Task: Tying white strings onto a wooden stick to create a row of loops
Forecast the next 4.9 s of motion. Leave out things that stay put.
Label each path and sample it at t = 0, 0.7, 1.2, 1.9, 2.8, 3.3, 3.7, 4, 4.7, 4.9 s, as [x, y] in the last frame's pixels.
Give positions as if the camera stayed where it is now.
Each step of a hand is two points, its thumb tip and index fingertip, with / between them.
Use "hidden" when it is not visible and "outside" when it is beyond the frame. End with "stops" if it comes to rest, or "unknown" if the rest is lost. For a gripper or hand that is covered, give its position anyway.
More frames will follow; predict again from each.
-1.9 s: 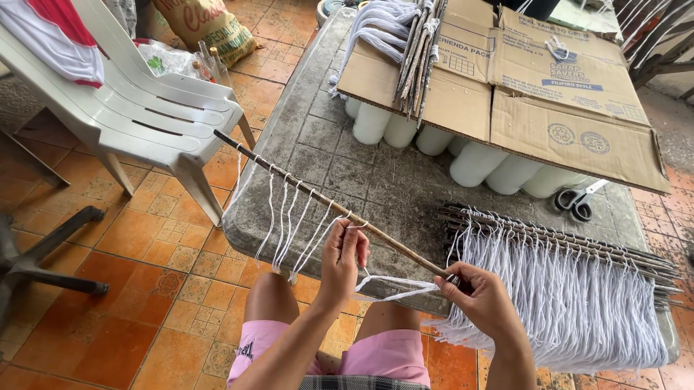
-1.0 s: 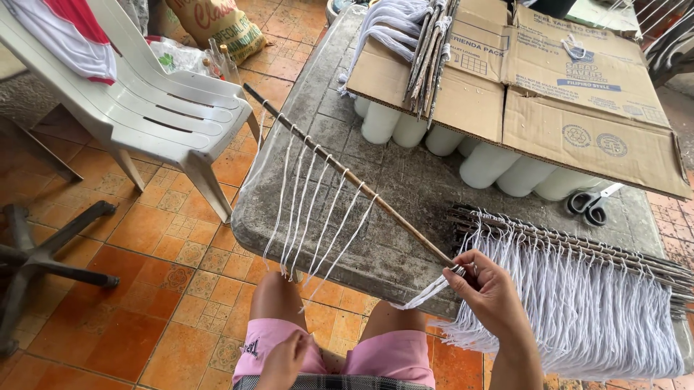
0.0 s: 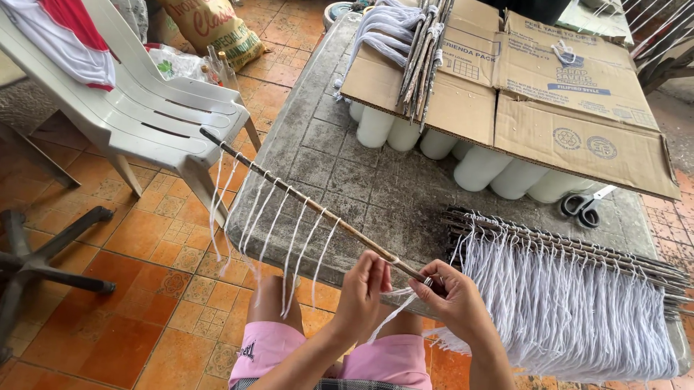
wooden stick with white strings: [321, 210] [344, 204] [366, 180] [343, 199] [335, 220] [346, 212] [352, 212] [357, 210] [360, 206] [363, 206]
left hand: [384, 265]/[386, 280] [363, 229]/[368, 242] [351, 271]/[362, 275] [356, 351]/[351, 355] [419, 296]/[423, 296] [398, 268]/[408, 272] [390, 256]/[400, 260] [388, 251]/[400, 254] stops
right hand: [410, 285]/[418, 288] [432, 284]/[441, 286] [449, 273]/[458, 275] [431, 282]/[438, 281] [418, 290]/[424, 291] [429, 287]/[438, 286] [437, 285]/[446, 291] [439, 284]/[450, 290] [447, 283]/[457, 290] [447, 286]/[456, 286]

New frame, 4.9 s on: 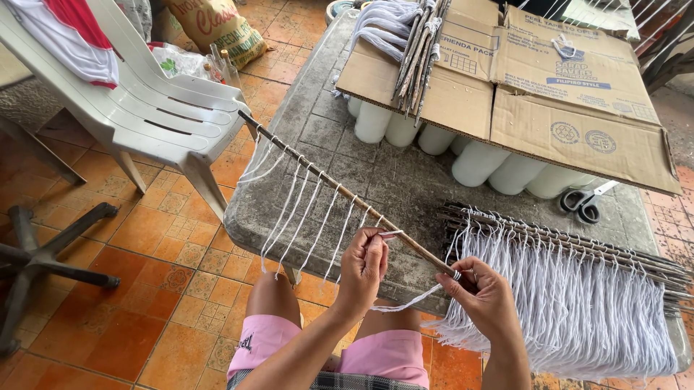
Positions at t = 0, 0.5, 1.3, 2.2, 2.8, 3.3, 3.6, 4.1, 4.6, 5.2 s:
wooden stick with white strings: [357, 200] [354, 198] [353, 191] [331, 183] [340, 193] [333, 198] [325, 200] [326, 201] [362, 165] [344, 176]
left hand: [379, 239]/[392, 242] [375, 234]/[387, 237] [376, 233]/[389, 234] [405, 268]/[407, 269] [357, 239]/[358, 236] [407, 278]/[409, 252] [394, 254]/[404, 240] [367, 237]/[380, 224] [357, 291]/[366, 288] [372, 322]/[368, 326]
right hand: [440, 280]/[450, 280] [439, 275]/[449, 279] [440, 272]/[452, 279] [419, 269]/[420, 265] [426, 274]/[429, 273] [417, 273]/[422, 278] [414, 278]/[421, 281] [414, 276]/[423, 273] [446, 257]/[454, 253] [430, 262]/[438, 257]

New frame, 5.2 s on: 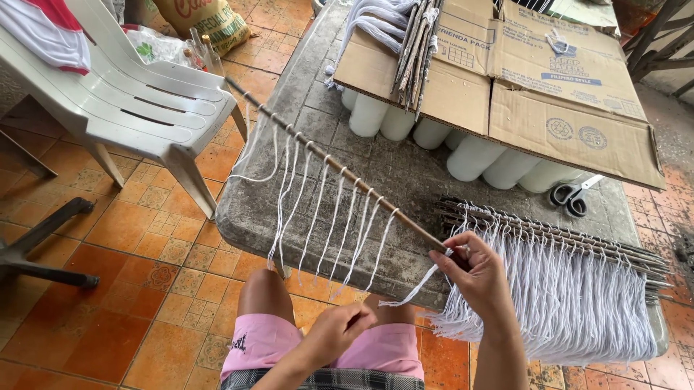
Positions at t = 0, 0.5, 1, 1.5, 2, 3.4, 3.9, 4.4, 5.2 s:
wooden stick with white strings: [345, 172] [297, 181] [301, 191] [315, 188] [322, 177] [308, 179] [315, 163] [307, 182] [312, 189]
left hand: [373, 319]/[369, 324] [404, 273]/[399, 262] [396, 270]/[402, 265] [394, 250]/[396, 255] [382, 239]/[388, 240] [386, 252]/[391, 255] [400, 264]/[406, 277] [360, 237]/[372, 244] [374, 241]/[388, 260]
right hand: [434, 259]/[442, 254] [396, 262]/[403, 254] [397, 265]/[403, 254] [410, 262]/[414, 255] [411, 260]/[420, 243] [402, 261]/[400, 253] [396, 256]/[403, 243] [400, 260]/[403, 253] [426, 244]/[412, 242]

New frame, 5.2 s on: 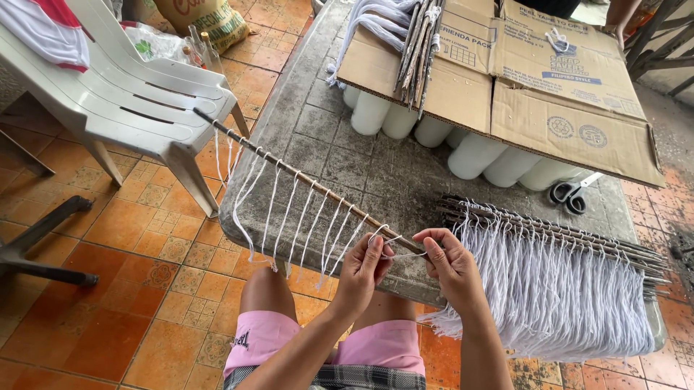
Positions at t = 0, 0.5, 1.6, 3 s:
wooden stick with white strings: [317, 186] [333, 178] [390, 197] [437, 241]
left hand: [379, 239]/[393, 256] [383, 264]/[373, 292] [335, 335]/[322, 353] [365, 222]/[377, 203]
right hand: [430, 241]/[417, 239] [444, 239]/[434, 238] [508, 248]/[495, 246] [577, 277]/[564, 275]

